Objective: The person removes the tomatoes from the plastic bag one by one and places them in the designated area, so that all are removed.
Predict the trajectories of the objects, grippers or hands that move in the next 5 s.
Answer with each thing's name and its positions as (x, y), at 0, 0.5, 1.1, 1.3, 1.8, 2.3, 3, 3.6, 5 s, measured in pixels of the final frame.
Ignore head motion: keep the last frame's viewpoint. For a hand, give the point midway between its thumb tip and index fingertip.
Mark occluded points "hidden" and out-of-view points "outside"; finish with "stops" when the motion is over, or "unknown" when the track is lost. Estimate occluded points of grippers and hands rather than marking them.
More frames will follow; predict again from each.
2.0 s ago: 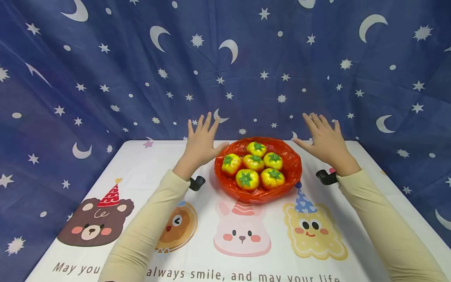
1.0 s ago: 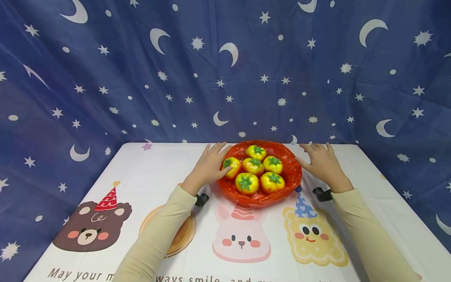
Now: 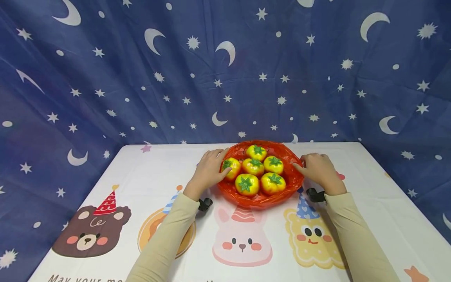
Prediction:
yellow-red tomato: (232, 168) (232, 168) (232, 168) (232, 167) (232, 168) (231, 167) (229, 164) (219, 159) (180, 152)
left hand: (229, 159) (230, 161) (230, 167) (230, 168) (231, 168) (231, 167) (229, 166) (219, 159) (180, 153)

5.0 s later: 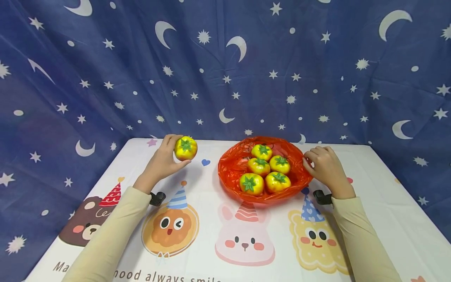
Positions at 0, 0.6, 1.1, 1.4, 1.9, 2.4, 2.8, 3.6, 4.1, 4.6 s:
yellow-red tomato: (186, 148) (173, 146) (164, 144) (160, 144) (154, 149) (152, 153) (152, 155) stops
left hand: (186, 150) (172, 147) (160, 143) (155, 144) (151, 148) (148, 153) (149, 154) (149, 155) (148, 155) (145, 154)

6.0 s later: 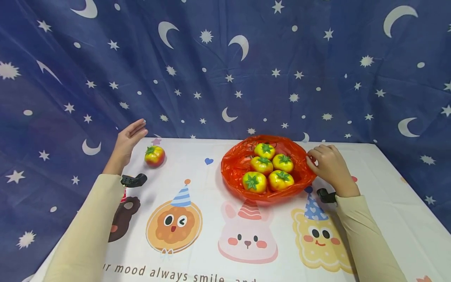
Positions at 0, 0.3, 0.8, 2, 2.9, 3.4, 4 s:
left hand: (145, 125) (159, 124) (180, 129) (226, 144) (244, 167) (251, 178) (252, 181)

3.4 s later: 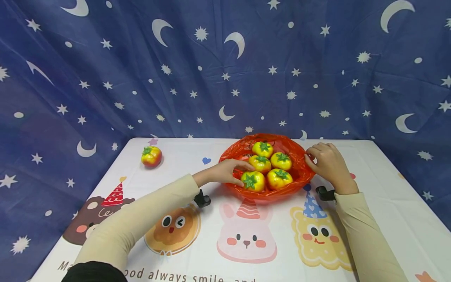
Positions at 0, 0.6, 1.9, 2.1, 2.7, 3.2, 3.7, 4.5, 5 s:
yellow-red tomato: (253, 182) (254, 182) (253, 181) (253, 181) (255, 178) (254, 178) (251, 171) (240, 162) (233, 159)
left hand: (249, 177) (250, 180) (251, 181) (251, 181) (253, 178) (253, 176) (249, 170) (237, 162) (231, 159)

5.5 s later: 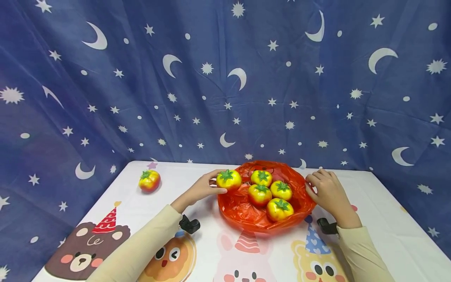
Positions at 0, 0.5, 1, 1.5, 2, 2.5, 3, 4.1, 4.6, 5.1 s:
yellow-red tomato: (229, 180) (216, 172) (210, 168) (202, 166) (198, 167) (196, 170) stops
left hand: (227, 180) (215, 172) (208, 168) (199, 167) (194, 168) (193, 170) (193, 172) (192, 169) (189, 167) (186, 158)

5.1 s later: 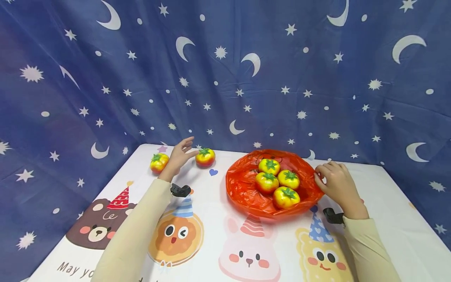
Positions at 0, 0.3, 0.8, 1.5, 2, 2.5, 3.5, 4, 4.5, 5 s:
left hand: (195, 144) (205, 140) (232, 138) (261, 147) (264, 157) (266, 164) (267, 171) (267, 175) stops

